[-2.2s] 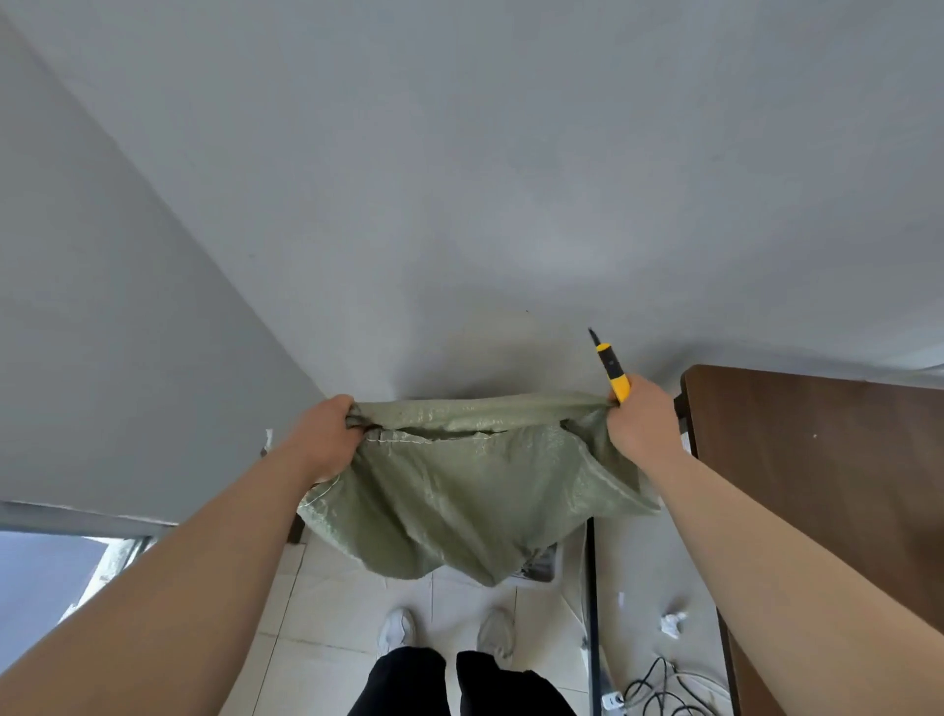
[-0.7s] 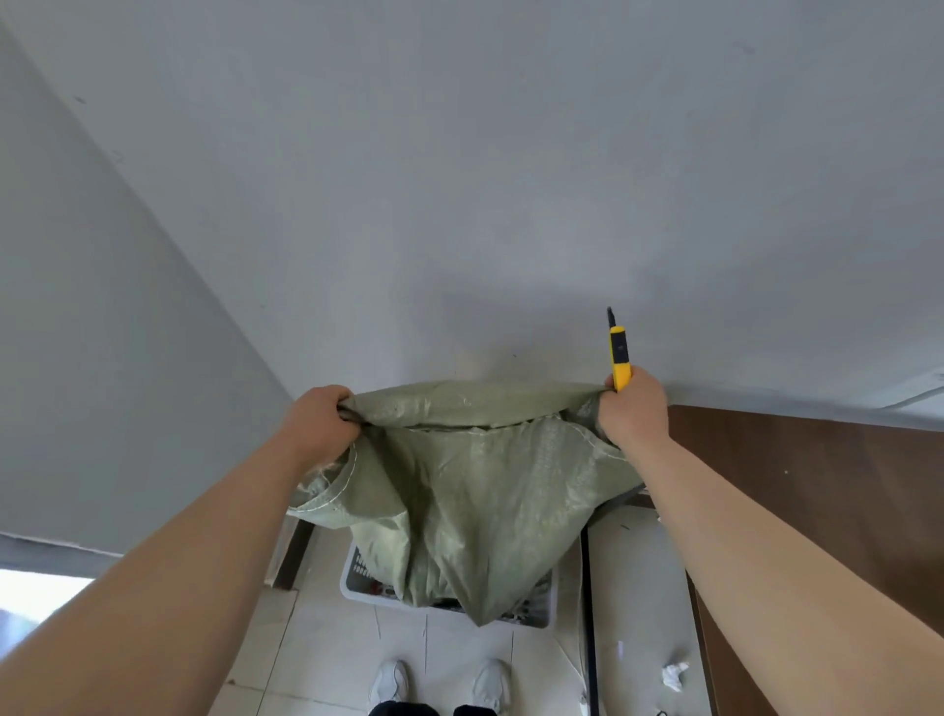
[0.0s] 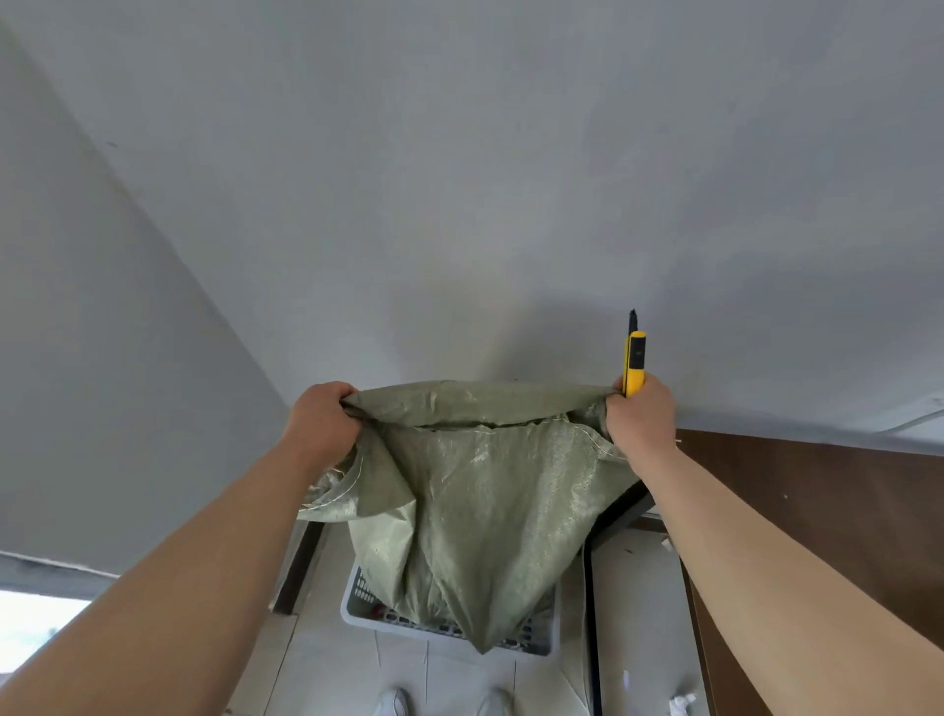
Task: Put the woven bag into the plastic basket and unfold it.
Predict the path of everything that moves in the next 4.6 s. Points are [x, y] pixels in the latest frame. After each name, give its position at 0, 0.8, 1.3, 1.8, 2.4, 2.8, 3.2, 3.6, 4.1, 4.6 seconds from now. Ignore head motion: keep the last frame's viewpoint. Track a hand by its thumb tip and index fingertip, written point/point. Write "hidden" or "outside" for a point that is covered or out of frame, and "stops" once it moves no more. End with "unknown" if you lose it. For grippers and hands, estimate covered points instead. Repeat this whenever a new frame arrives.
green woven bag: [475, 502] [476, 500] [483, 503] [480, 488] [477, 477] [477, 478] [472, 484] [477, 475] [477, 455] [473, 462]
yellow and black utility knife: [634, 369] [624, 371] [630, 369] [643, 339] [652, 309] [651, 300] [650, 294] [662, 281] [674, 251] [672, 248]
left hand: [347, 416]/[365, 411] [385, 386]/[366, 399] [383, 373]/[365, 402] [375, 358]/[357, 383] [376, 335]/[362, 348] [368, 331]/[350, 339] [363, 329]/[345, 334] [366, 311]/[350, 319] [357, 275]/[340, 285] [351, 276]/[334, 288]
right hand: [616, 395]/[613, 387] [592, 410]/[610, 401] [583, 397]/[608, 400] [595, 358]/[619, 362] [605, 329]/[627, 334] [604, 318]/[628, 324] [601, 314]/[628, 321] [612, 301]/[638, 307] [619, 271]/[646, 279] [616, 268]/[644, 275]

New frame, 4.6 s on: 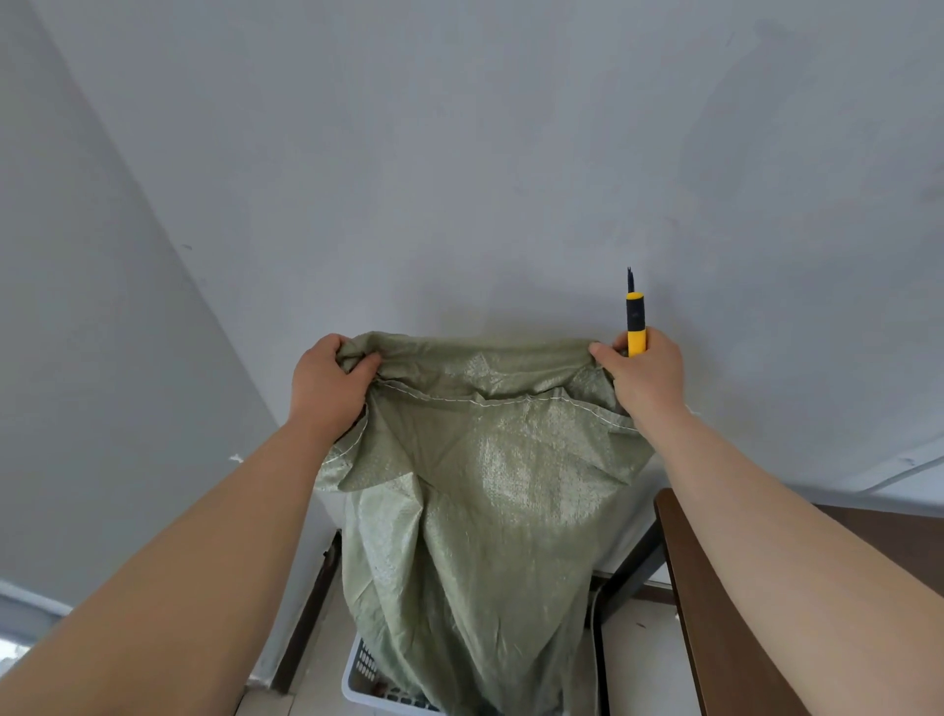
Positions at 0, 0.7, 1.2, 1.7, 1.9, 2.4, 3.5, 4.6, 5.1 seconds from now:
green woven bag: [475, 509] [479, 491] [474, 462] [476, 447] [478, 464] [485, 463] [501, 428] [489, 411] [487, 404]
yellow and black utility knife: [636, 328] [652, 295] [668, 242] [676, 215] [666, 236] [682, 220] [753, 136] [752, 101] [752, 95]
left hand: [376, 350]/[361, 360] [371, 313]/[355, 322] [354, 266]/[338, 277] [347, 242]/[330, 253] [347, 268]/[334, 279] [359, 269]/[346, 280] [370, 199]/[357, 215] [343, 161]/[330, 178] [334, 160]/[323, 177]
right hand: [593, 343]/[615, 349] [603, 311]/[628, 318] [610, 262]/[641, 270] [615, 237]/[644, 246] [607, 257]/[638, 265] [621, 242]/[651, 249] [669, 165]/[705, 171] [660, 132]/[701, 142] [662, 127]/[700, 137]

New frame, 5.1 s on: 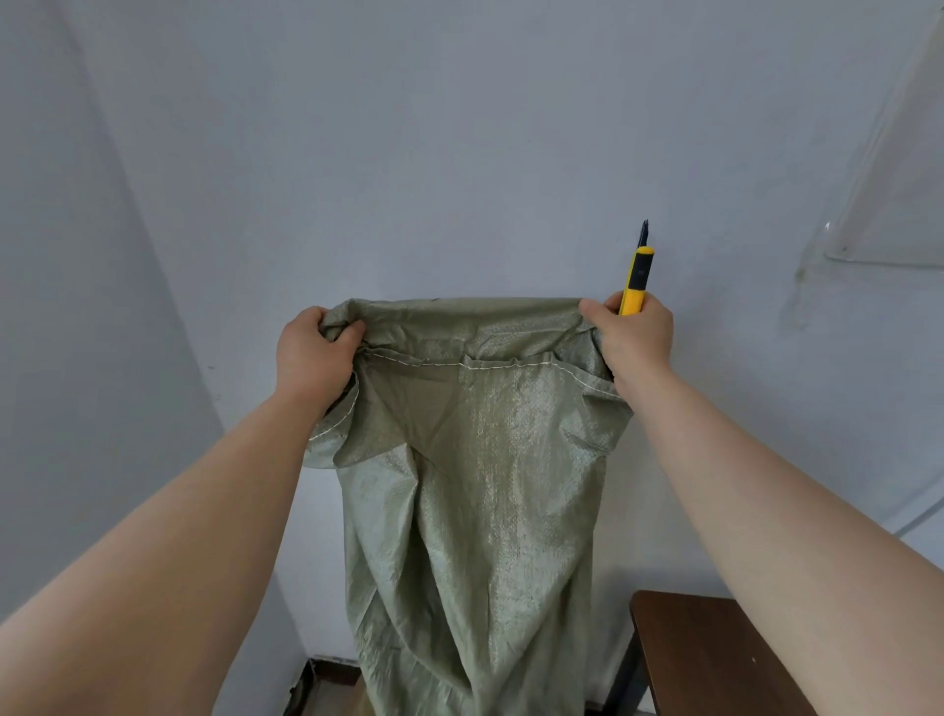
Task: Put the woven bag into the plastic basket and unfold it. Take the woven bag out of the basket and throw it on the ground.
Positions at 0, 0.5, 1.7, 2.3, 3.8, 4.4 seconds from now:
green woven bag: [468, 502] [451, 487] [210, 616] outside hidden hidden
yellow and black utility knife: [637, 283] [639, 239] [300, 354] outside hidden hidden
left hand: [357, 318]/[346, 328] [309, 280]/[299, 298] outside outside unknown
right hand: [585, 299]/[609, 307] [577, 260]/[599, 268] [238, 353]/[251, 361] outside unknown

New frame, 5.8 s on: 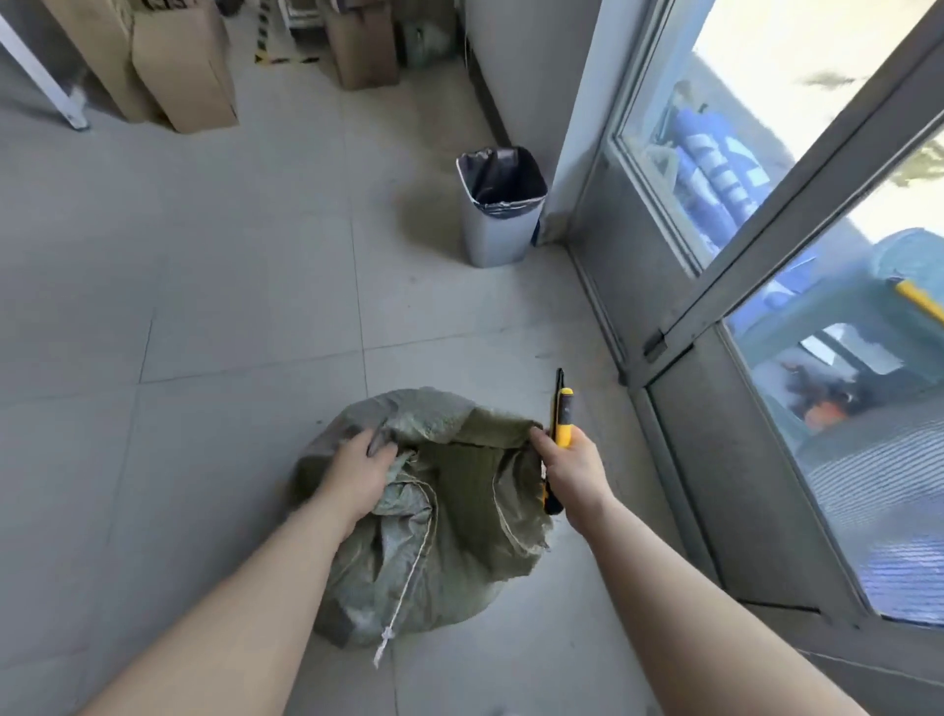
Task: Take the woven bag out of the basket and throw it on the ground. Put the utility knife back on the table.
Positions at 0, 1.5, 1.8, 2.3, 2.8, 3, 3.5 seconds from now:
green woven bag: [425, 517] [570, 592] [570, 592] hidden hidden hidden hidden
yellow and black utility knife: [559, 440] outside hidden hidden hidden hidden hidden
left hand: [395, 441]/[396, 431] [818, 353]/[823, 361] unknown
right hand: [536, 428]/[543, 442] outside unknown

